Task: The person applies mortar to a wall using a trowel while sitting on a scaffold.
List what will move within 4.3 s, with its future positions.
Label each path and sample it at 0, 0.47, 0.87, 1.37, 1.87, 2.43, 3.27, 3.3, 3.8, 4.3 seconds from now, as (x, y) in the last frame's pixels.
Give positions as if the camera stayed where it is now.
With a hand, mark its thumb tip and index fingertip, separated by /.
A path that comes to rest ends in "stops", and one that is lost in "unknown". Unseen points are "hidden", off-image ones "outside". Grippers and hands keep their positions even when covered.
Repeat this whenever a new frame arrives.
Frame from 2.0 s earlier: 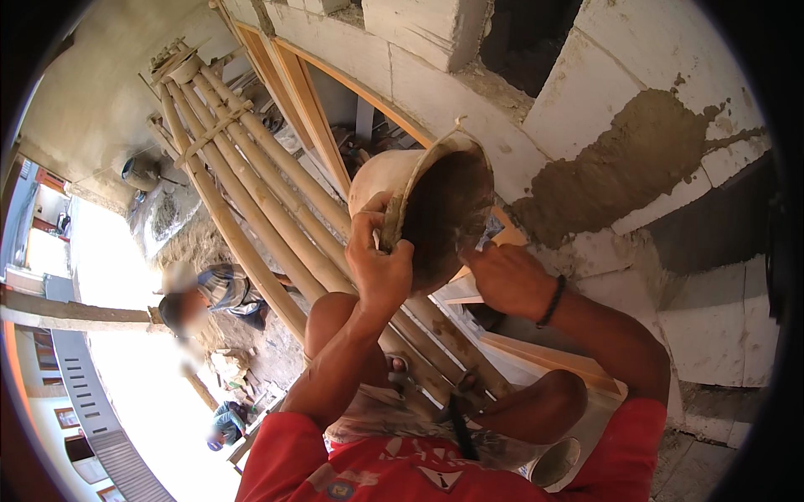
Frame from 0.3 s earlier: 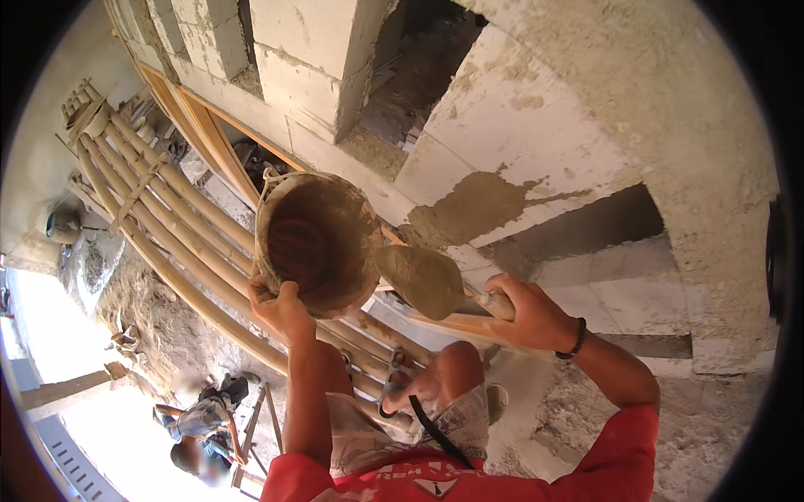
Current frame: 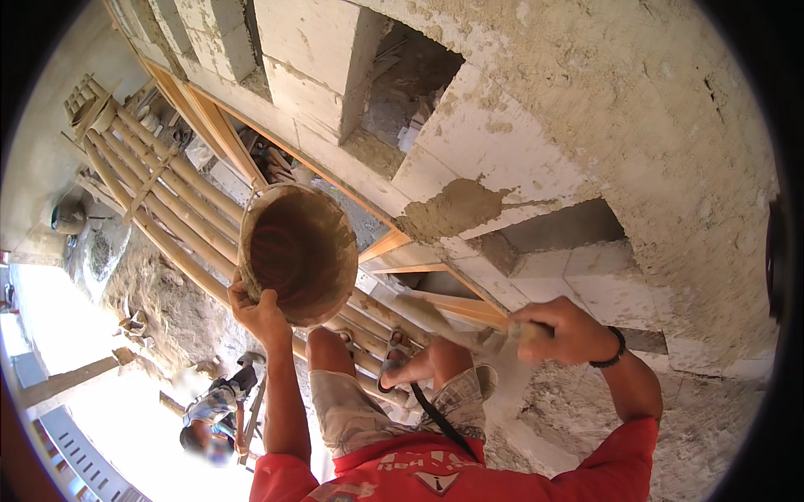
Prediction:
mortar-stained bucket, nearly empty: (298, 254) (313, 271) (293, 270) (238, 314) (204, 324) (65, 369) (209, 358) (213, 360) (240, 415) (250, 428)
metal trowel with wooden handle: (462, 329) (590, 293) (506, 290) (307, 176) (335, 271) (347, 270) (492, 290) (504, 288) (594, 222) (527, 335)
left hand: (273, 292)/(257, 282) (268, 317)/(250, 305) (231, 352)/(197, 326) (163, 399)/(118, 361) (153, 414)/(101, 368) (130, 472)/(57, 412) (174, 420)/(157, 407) (178, 419)/(161, 408) (202, 447)/(192, 442) (255, 470)/(250, 473)
right hand: (525, 344)/(520, 315) (632, 347)/(631, 318) (609, 353)/(587, 301) (438, 250)/(368, 190) (434, 298)/(364, 262) (391, 310)/(389, 290) (575, 343)/(554, 303) (579, 349)/(562, 305) (637, 267)/(629, 274) (561, 339)/(554, 341)

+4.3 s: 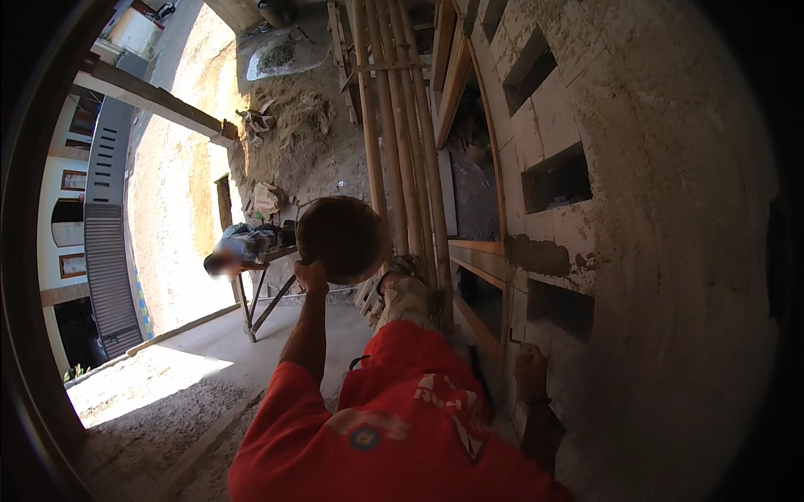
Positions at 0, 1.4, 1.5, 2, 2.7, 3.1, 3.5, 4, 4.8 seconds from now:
mortar-stained bucket, nearly empty: (342, 240) (311, 270) (309, 263) (305, 217) (302, 152) (303, 132) (292, 88) (331, 136) (331, 136)
metal trowel with wooden handle: (513, 331) (500, 255) (507, 237) (502, 228) (496, 134) (490, 113) (477, 65) (463, 60) outside
left hand: (315, 260)/(306, 260) (301, 297)/(298, 303) (300, 288)/(297, 296) (297, 242)/(295, 249) (297, 157)/(297, 168) (299, 131)/(301, 140) (290, 87)/(290, 99) (328, 99)/(321, 110) (328, 64)/(324, 76)
right hand: (523, 348)/(519, 351) (514, 270)/(517, 274) (515, 250)/(518, 253) (508, 242)/(511, 245) (507, 140)/(511, 146) (503, 119)/(508, 124) (489, 68)/(493, 72) (472, 61)/(477, 65) outside

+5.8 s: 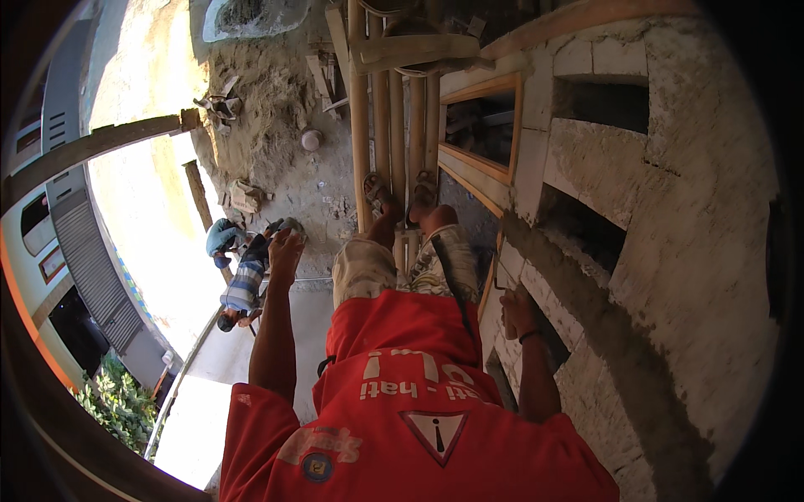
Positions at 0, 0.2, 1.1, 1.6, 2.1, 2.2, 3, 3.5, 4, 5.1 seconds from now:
metal trowel with wooden handle: (498, 275) (499, 265) (497, 98) (440, 13) (424, 9) (415, 13) (487, 161) (461, 238) (486, 209) (376, 300)
bucket full of wet mortar: (389, 4) (389, 4) (389, 4) (389, 4) (389, 4) (389, 4) outside outside outside (510, 140)
left hand: (296, 235)/(293, 230) (300, 230)/(297, 225) (301, 153)/(297, 153) (273, 195)/(268, 198) (276, 209)/(272, 212) (277, 197)/(273, 201) (361, 7)/(356, 8) outside outside (541, 121)/(536, 116)
right hand: (502, 296)/(504, 297) (503, 295)/(505, 297) (497, 121)/(493, 124) (429, 26)/(432, 28) (412, 19)/(420, 16) (408, 22)/(418, 15) (483, 178)/(480, 188) (441, 256)/(440, 258) (465, 226)/(465, 226) (353, 291)/(354, 290)

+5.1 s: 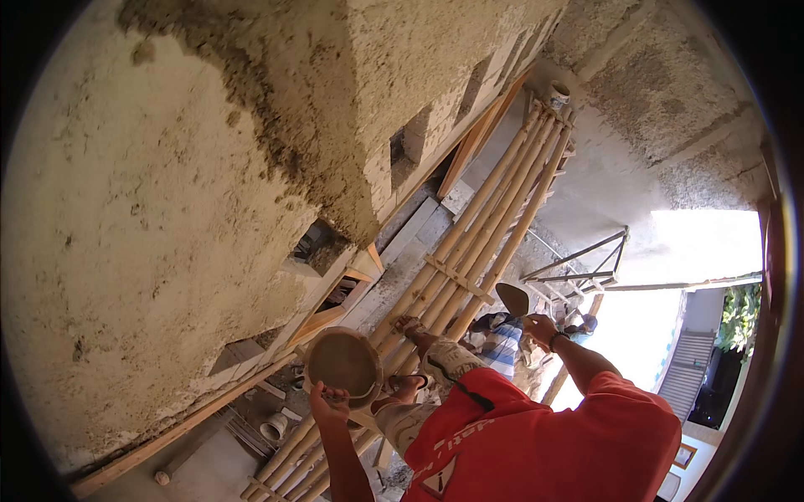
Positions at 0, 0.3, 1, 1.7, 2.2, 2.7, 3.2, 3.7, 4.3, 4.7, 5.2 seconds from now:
metal trowel with wooden handle: (515, 302) (519, 315) (526, 378) (571, 354) (602, 302) (614, 234) (626, 243) (636, 206) (619, 117) (615, 106) (598, 68)
bucket full of wet mortar: (343, 366) (351, 350) (376, 318) (417, 256) (413, 251) (433, 214) (455, 184) (467, 172) (494, 147) (504, 126) (513, 117)
left hand: (318, 383)/(321, 390) (321, 360)/(324, 368) (350, 307)/(349, 317) (382, 244)/(384, 253) (389, 233)/(392, 238) (409, 208)/(413, 212) (434, 175)/(438, 177) (449, 158)/(455, 161) (477, 137)/(486, 138) (489, 123)/(497, 124) (503, 118)/(507, 117)
right hand: (523, 328)/(522, 324) (522, 342)/(521, 340) (516, 405)/(516, 401) (561, 378)/(560, 376) (599, 327)/(597, 325) (617, 255)/(614, 255) (626, 259)/(622, 260) (641, 219)/(637, 220) (627, 125)/(624, 130) (624, 114)/(622, 118) (609, 79)/(609, 80)

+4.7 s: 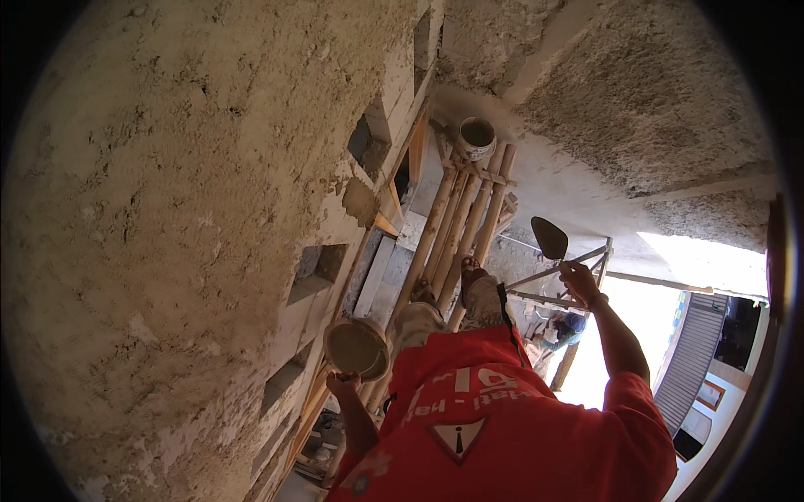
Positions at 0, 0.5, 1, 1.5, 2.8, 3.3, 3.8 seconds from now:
metal trowel with wooden handle: (551, 242) (521, 158) outside outside outside hidden hidden
bucket full of wet mortar: (357, 349) (365, 337) (384, 322) (401, 311) (457, 255) (463, 241) (463, 252)
left hand: (329, 372)/(336, 378) (345, 356)/(348, 357) (362, 345)/(366, 345) (389, 332)/(396, 334) (463, 268)/(462, 268) (464, 234)/(465, 237) (464, 252)/(466, 250)
right hand: (562, 268)/(560, 267) (541, 190)/(543, 185) outside outside outside outside outside

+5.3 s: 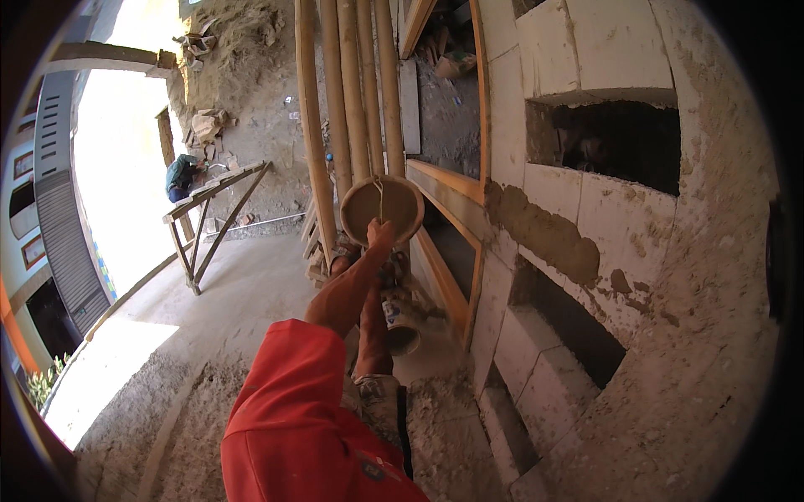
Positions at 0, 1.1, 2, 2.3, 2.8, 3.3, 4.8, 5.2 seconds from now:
metal trowel with wooden handle: hidden (437, 314) (401, 225) (391, 214) (422, 236) (388, 225) (525, 349) (547, 333)
left hand: (389, 221)/(386, 221) (339, 230)/(325, 219) (396, 312)/(390, 307) (396, 313)/(392, 306) (398, 314)/(397, 307) (401, 316)/(398, 308) (332, 262)/(333, 255) (341, 268)/(341, 259)
right hand: outside (428, 348)/(438, 343) (401, 251)/(405, 245) (393, 239)/(395, 233) (429, 262)/(436, 251) (389, 239)/(397, 235) (551, 415)/(552, 387) (527, 403)/(540, 381)

